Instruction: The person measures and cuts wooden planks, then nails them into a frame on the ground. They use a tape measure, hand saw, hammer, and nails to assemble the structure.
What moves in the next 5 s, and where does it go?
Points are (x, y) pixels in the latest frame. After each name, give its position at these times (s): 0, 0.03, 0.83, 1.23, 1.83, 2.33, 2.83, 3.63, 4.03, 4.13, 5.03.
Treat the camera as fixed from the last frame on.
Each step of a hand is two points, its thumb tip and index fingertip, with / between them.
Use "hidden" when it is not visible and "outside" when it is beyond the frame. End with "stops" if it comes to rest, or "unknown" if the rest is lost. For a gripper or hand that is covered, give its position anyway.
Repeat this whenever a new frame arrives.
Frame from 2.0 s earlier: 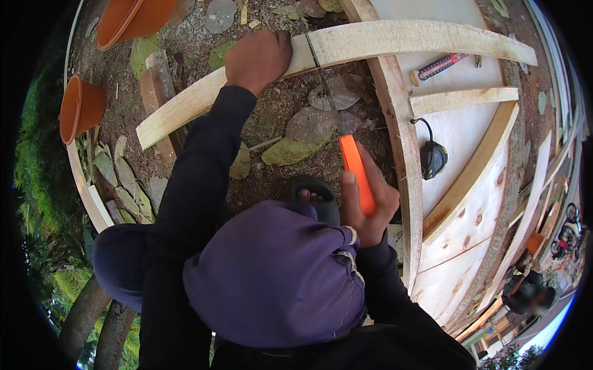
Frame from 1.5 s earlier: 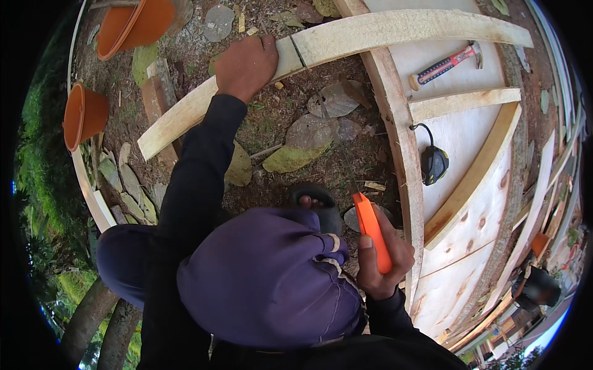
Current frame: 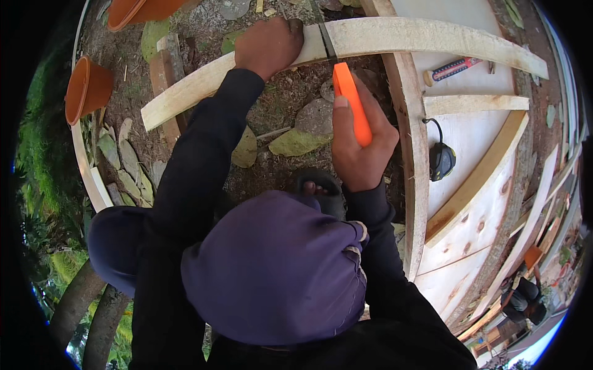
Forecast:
hand saw with orange handle: (337, 67) (339, 99) (347, 132) (346, 117) (344, 147) (367, 207) (344, 91) (281, 70) stops
short wooden plank: (224, 74) (223, 77) (214, 84) (218, 83) (195, 64) (188, 72) (185, 84) (342, 76) (506, 191) (509, 216) (451, 267)
long wooden plank: (440, 37) (437, 40) (430, 27) (436, 35) (457, 26) stops
left hand: (293, 27)/(283, 38) (289, 28)/(278, 38) (283, 33)/(273, 39) (281, 28)/(272, 40) (255, 13)/(246, 17) (237, 3)/(233, 15) (243, 5)/(236, 28) outside/(323, 12) (536, 51)/(503, 66) (523, 52)/(488, 64) (432, 95)/(423, 76)
right hand: (350, 142)/(359, 113) (350, 160)/(360, 129) (358, 183)/(369, 154) (349, 169)/(362, 137) (359, 217)/(372, 186) (367, 259)/(381, 236) (342, 146)/(356, 114) (250, 158)/(300, 88) (405, 155)/(437, 144) (453, 196)/(476, 187) (460, 262)/(468, 264)

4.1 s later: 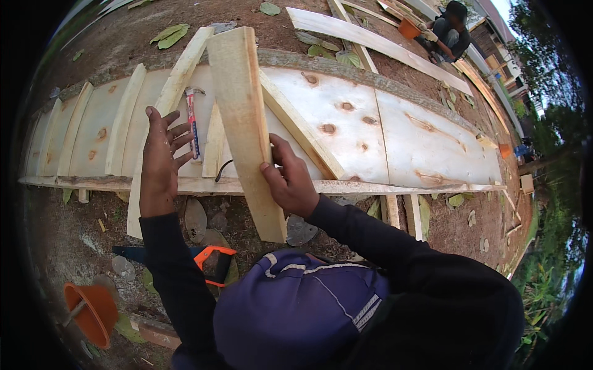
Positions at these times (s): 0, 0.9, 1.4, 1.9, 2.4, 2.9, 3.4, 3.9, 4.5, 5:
short wooden plank: (248, 134) (393, 136) (390, 135) (388, 136) (384, 132) stops
hammer with wooden handle: (75, 312) (75, 312) (75, 312) (75, 312) (75, 312) (75, 312) (75, 312) (75, 312) (88, 318) outside
left hand: (148, 109)/(175, 118) (203, 163)/(194, 162) (209, 173)/(195, 167) (199, 177)/(185, 170) (154, 221)/(140, 208) (163, 313)/(150, 309) outside/(242, 369) outside outside (115, 317)/(116, 312)
right hand: (268, 165)/(271, 135) (391, 123)/(397, 112) (386, 125)/(393, 116) (385, 127)/(392, 117) (335, 134)/(342, 110) (202, 132)/(210, 113) (208, 131)/(217, 117) (103, 286)/(113, 286) (87, 325)/(89, 328) outside

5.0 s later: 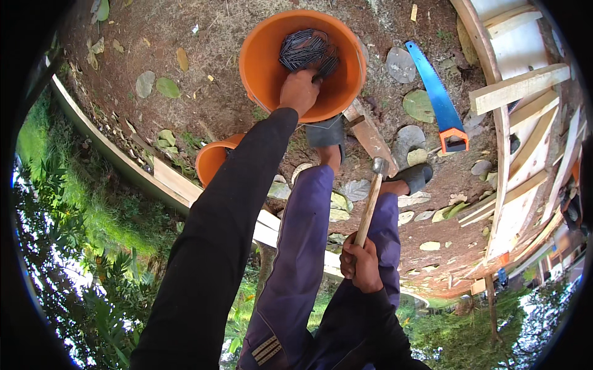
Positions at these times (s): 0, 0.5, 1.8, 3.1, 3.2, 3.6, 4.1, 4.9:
hammer with wooden handle: (370, 203) (345, 215) (357, 210) (466, 203) (471, 214) (462, 249) (481, 250) (504, 249)
handful of metal nails: hidden hidden hidden (390, 136) (403, 155) (470, 204) (498, 189) (525, 200)
left hand: (318, 79)/(317, 72) (319, 70)/(320, 60) (319, 66)/(311, 66) (403, 134)/(392, 140) (411, 154)/(397, 160) (471, 205)/(463, 205) (497, 194)/(491, 195) (524, 202)/(521, 204)
right hand: (346, 247)/(346, 247) (332, 250)/(331, 251) (346, 237)/(348, 241) (448, 242)/(429, 235) (460, 241)/(442, 240) (455, 258)/(447, 259) (431, 292)/(425, 296) (499, 259)/(495, 262)

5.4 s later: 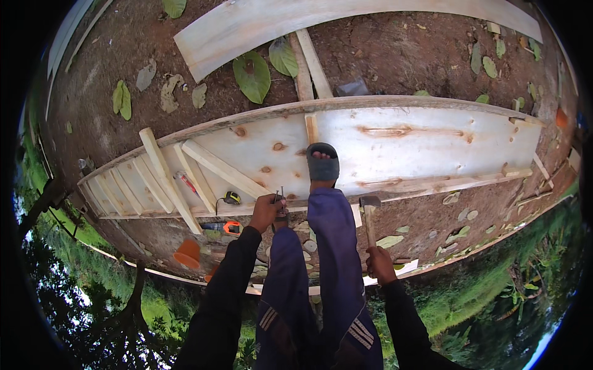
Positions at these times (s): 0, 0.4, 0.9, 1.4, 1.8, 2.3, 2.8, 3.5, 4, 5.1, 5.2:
hammer with wooden handle: (371, 227) (369, 206) (347, 119) (325, 78) (320, 61) (324, 75) (323, 53) (321, 78) (316, 64) (324, 91) (325, 93)
handful of metal nails: (279, 197) (278, 141) (303, 91) (304, 90) (304, 90) (304, 91) (303, 91) (245, 115) stops
left hand: (283, 200)/(285, 201) (283, 143)/(287, 143) (307, 93)/(308, 94) (309, 93)/(310, 95) (310, 93)/(310, 96) (309, 94)/(309, 97) (309, 94)/(309, 97) (252, 123)/(247, 114) stops
right hand: (369, 250)/(367, 252) (371, 237)/(367, 239) (355, 145)/(359, 152) (341, 88)/(350, 98) (338, 73)/(353, 87) (336, 76)/(350, 85) (339, 66)/(347, 72) (330, 67)/(349, 80) (327, 65)/(345, 75) (341, 20)/(353, 32) (341, 81)/(353, 89)

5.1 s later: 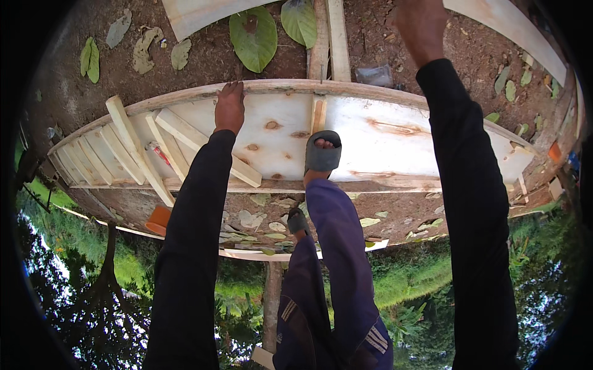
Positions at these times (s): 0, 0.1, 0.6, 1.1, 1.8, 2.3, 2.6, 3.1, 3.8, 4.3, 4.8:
hammer with wooden handle: (345, 77) (345, 80) (350, 86) (341, 75) (379, 43) (358, 205) (299, 257) (278, 236) (274, 235) (286, 233) (310, 211)
handful of metal nails: (237, 82) (234, 85) (234, 85) (234, 86) (236, 83) (230, 78) (220, 168) (226, 187) (337, 194) (332, 196) (283, 201)
left hand: (241, 94)/(240, 84) (239, 94)/(239, 85) (240, 95)/(239, 87) (238, 97)/(236, 88) (242, 93)/(241, 84) (235, 82)/(233, 81) (223, 171)/(216, 168) (225, 193)/(222, 188) (332, 198)/(329, 193) (331, 202)/(323, 193) (283, 206)/(280, 198)
right hand: (395, 2)/(400, 18) (370, 72)/(379, 83) (366, 80)/(378, 94) (360, 79)/(371, 92) (382, 64)/(390, 76) (351, 225)/(349, 232) (288, 264)/(289, 264) (271, 247)/(265, 247) (266, 242)/(259, 246) (280, 243)/(273, 242) (299, 221)/(292, 218)

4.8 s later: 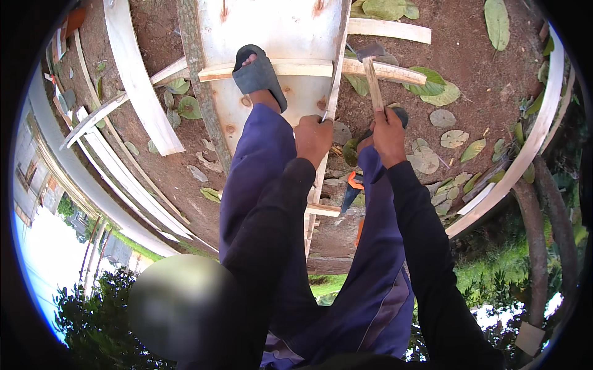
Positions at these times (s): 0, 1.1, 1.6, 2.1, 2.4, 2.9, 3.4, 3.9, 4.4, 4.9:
hammer with wooden handle: (374, 85) (400, 119) (366, 69) (375, 89) (380, 117) (371, 108) (368, 103) (354, 103) (374, 104) (390, 105)
handful of metal nails: (323, 117) (301, 61) (304, 65) (300, 66) (333, 55) (354, 62) (347, 66) stops
left hand: (325, 121)/(321, 118) (308, 59)/(307, 71) (311, 60)/(312, 74) (303, 71)/(303, 75) (331, 62)/(330, 60) (352, 67)/(350, 63) (345, 69)/(344, 66) stops
right hand: (377, 108)/(374, 115) (413, 139)/(409, 147) (382, 89)/(388, 88) (381, 111)/(379, 121) (377, 132)/(371, 140) (367, 128)/(354, 132) (367, 120)/(355, 127) (358, 121)/(348, 129) (374, 119)/(357, 131) (381, 122)/(364, 128)

